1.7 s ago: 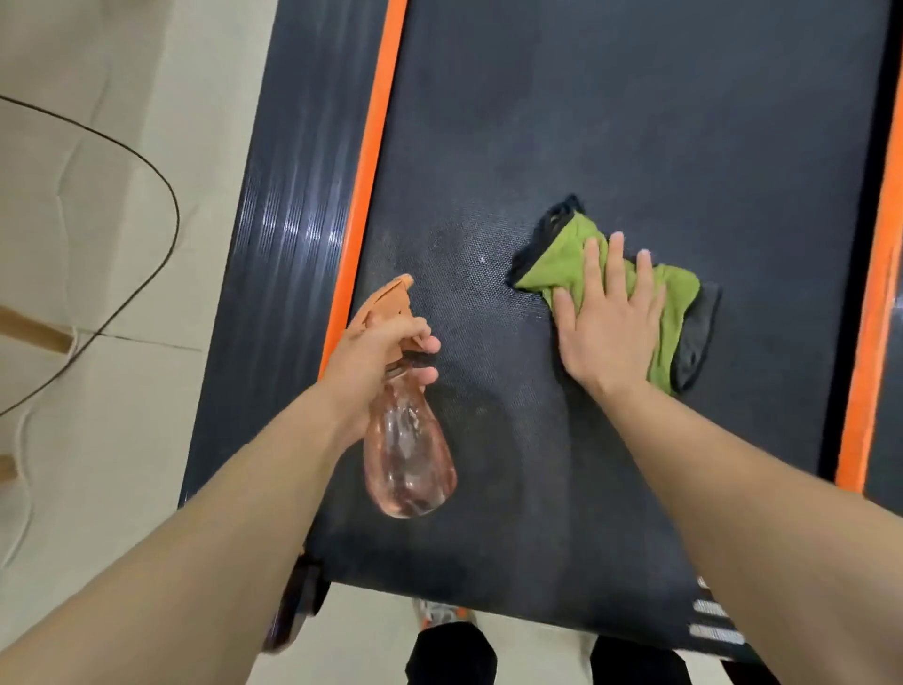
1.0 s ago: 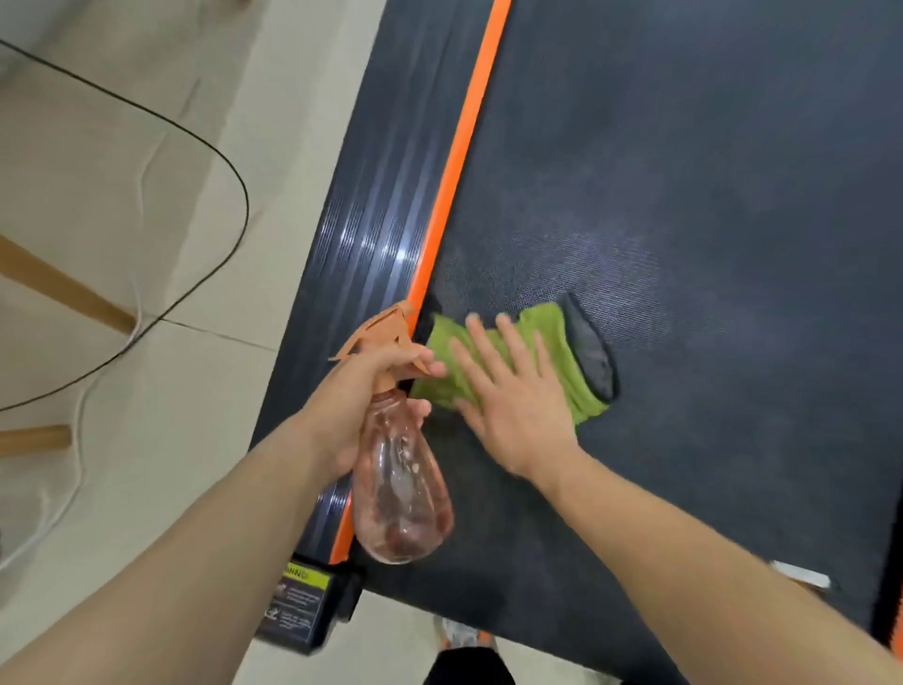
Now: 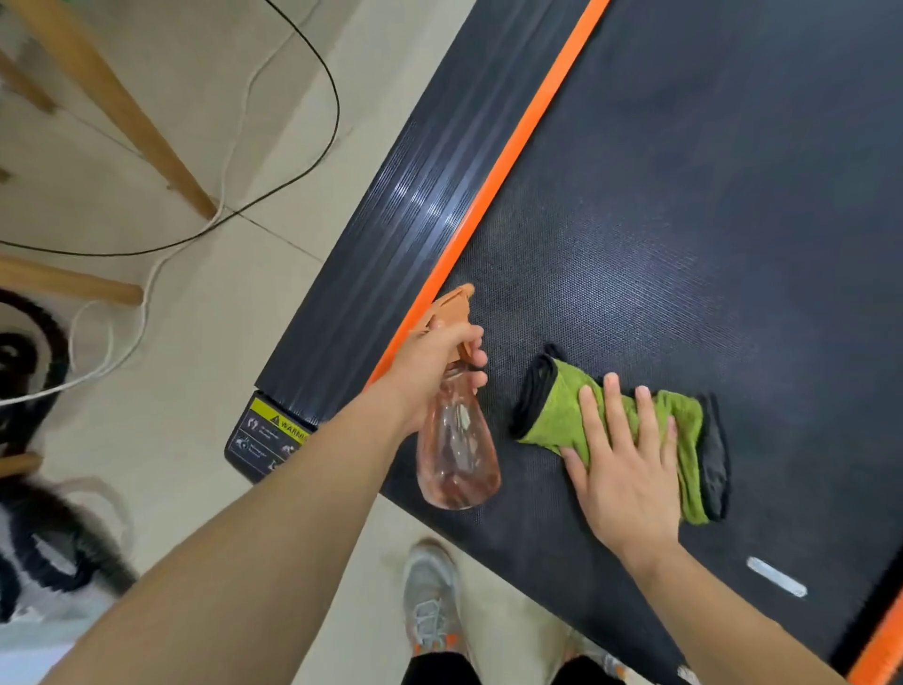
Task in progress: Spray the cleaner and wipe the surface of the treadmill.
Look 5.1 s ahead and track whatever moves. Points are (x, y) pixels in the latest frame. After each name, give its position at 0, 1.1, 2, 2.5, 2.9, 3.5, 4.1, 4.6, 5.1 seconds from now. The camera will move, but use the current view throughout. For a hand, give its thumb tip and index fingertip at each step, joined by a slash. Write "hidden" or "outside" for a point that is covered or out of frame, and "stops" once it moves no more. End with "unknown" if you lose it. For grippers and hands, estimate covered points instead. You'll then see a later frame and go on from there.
pink translucent spray bottle: (456, 410) (373, 542) (304, 560) (334, 608) (385, 623) (351, 613) (340, 615) (431, 627) (499, 652)
green cloth with dark trim: (621, 431) (583, 425) (511, 359) (517, 504) (538, 534) (482, 475) (498, 393) (620, 597) (632, 618)
left hand: (480, 331)/(482, 336) (409, 452)/(411, 451) (336, 471)/(350, 454) (369, 519)/(374, 511) (394, 541)/(389, 507) (366, 528)/(374, 502) (376, 532)/(382, 489) (493, 560)/(502, 513) (576, 591)/(587, 567)
right hand: (571, 447)/(596, 392) (536, 437)/(556, 384) (478, 376)/(479, 324) (490, 535)/(469, 481) (511, 560)/(498, 502) (441, 502)/(428, 451) (453, 403)/(463, 354) (577, 627)/(581, 562) (590, 640)/(590, 581)

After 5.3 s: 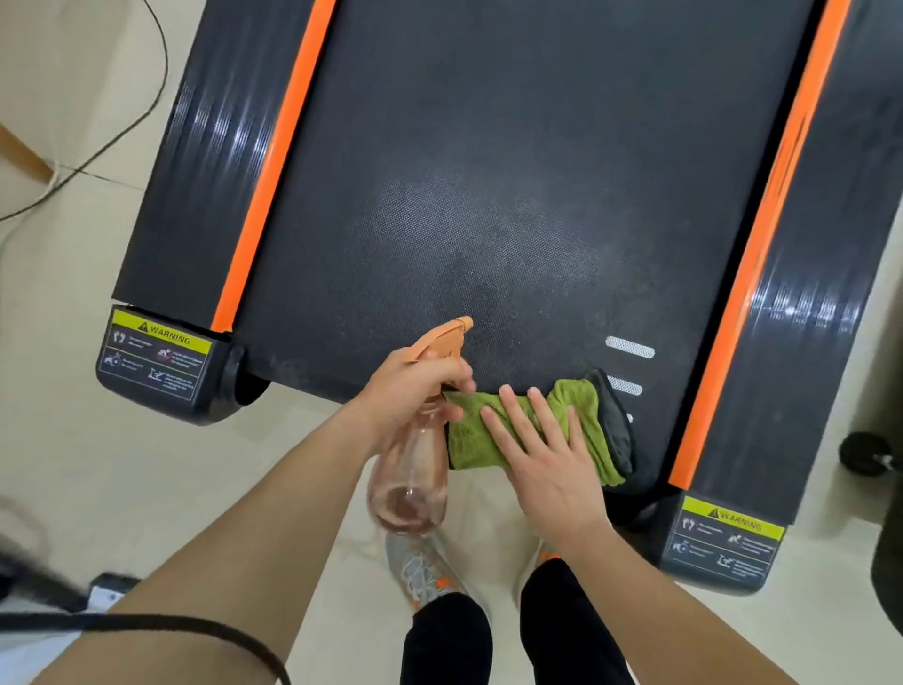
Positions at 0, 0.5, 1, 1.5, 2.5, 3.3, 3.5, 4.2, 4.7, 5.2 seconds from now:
pink translucent spray bottle: (416, 441) (472, 371) (421, 354) (486, 410) (528, 432) (577, 425) (528, 465) (442, 440) (338, 486) (321, 508)
green cloth with dark trim: (539, 428) (596, 366) (520, 374) (577, 411) (613, 456) (722, 493) (754, 449) (605, 401) (473, 329) (544, 433)
left hand: (474, 369)/(475, 357) (524, 303)/(531, 290) (458, 275)/(459, 272) (546, 344)/(542, 344) (608, 385)/(608, 386) (654, 389)/(654, 397) (614, 436)/(623, 435) (492, 377)/(496, 360) (371, 416)/(375, 398) (345, 435)/(355, 412)
right hand: (515, 460)/(496, 406) (563, 378)/(578, 328) (490, 412)/(465, 364) (534, 424)/(543, 376) (615, 488)/(627, 447) (749, 501)/(726, 505) (803, 447)/(771, 447) (579, 416)/(587, 363) (438, 344)/(440, 294) (508, 455)/(509, 399)

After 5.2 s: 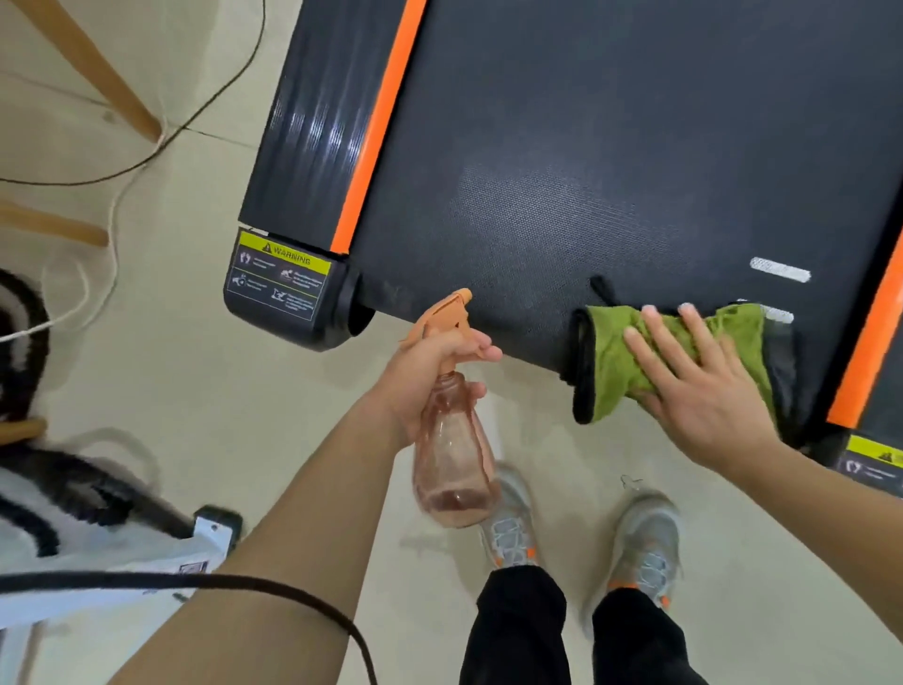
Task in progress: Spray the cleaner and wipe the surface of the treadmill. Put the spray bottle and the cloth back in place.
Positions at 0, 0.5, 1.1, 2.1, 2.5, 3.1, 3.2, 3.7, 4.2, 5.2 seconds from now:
pink translucent spray bottle: (450, 419) (231, 520) (191, 536) (216, 667) hidden hidden hidden hidden hidden outside
green cloth with dark trim: (677, 360) (509, 325) (502, 318) (576, 343) (742, 479) hidden hidden hidden outside outside
left hand: (474, 346)/(483, 324) (362, 405)/(371, 385) (363, 407)/(372, 393) (387, 430)/(393, 405) (473, 547)/(497, 463) unknown
right hand: (634, 384)/(634, 326) (501, 361)/(459, 336) (489, 349)/(447, 323) (576, 376)/(527, 334) (777, 474)/(716, 409) unknown

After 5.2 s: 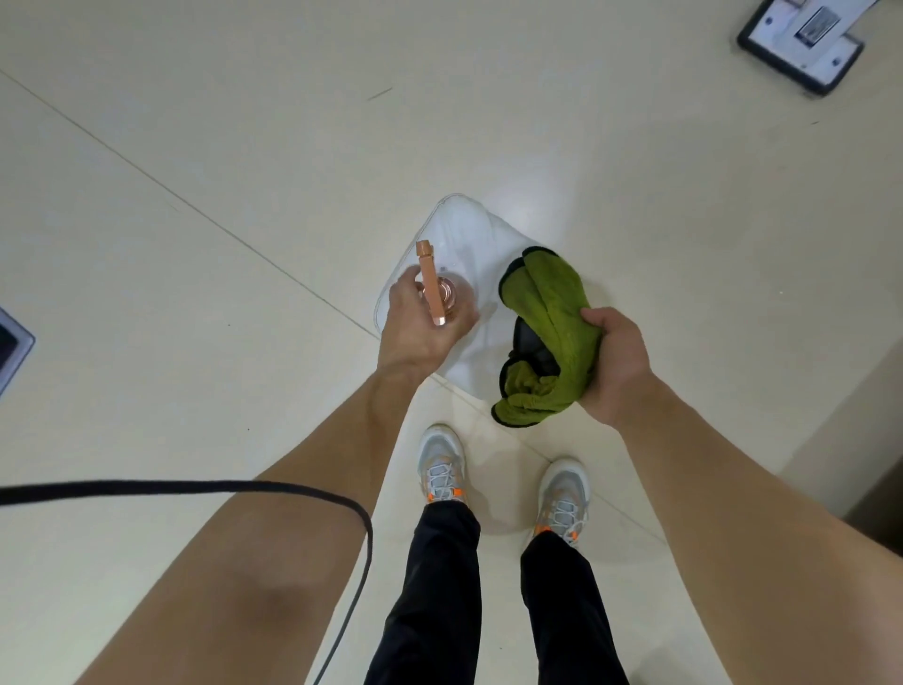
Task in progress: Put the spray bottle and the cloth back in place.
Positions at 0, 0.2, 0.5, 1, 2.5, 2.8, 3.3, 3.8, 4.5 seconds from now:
pink translucent spray bottle: (437, 292) (478, 303) stops
green cloth with dark trim: (545, 336) (569, 343) (657, 341) (799, 311) (899, 178) (723, 269) (836, 282) (846, 301) (649, 373)
left hand: (481, 299)/(427, 277) (424, 348)/(417, 359) (489, 258)/(471, 316) (801, 270)/(797, 261) (719, 145)/(686, 186) (848, 97)/(753, 216) outside (804, 144)/(832, 245) (622, 399)/(587, 381)
right hand: (579, 318)/(551, 316) (580, 281)/(544, 304) (670, 287)/(630, 320) (791, 261)/(754, 260) outside (725, 300)/(717, 235) (822, 349)/(754, 267) outside/(829, 200) (687, 392)/(682, 373)

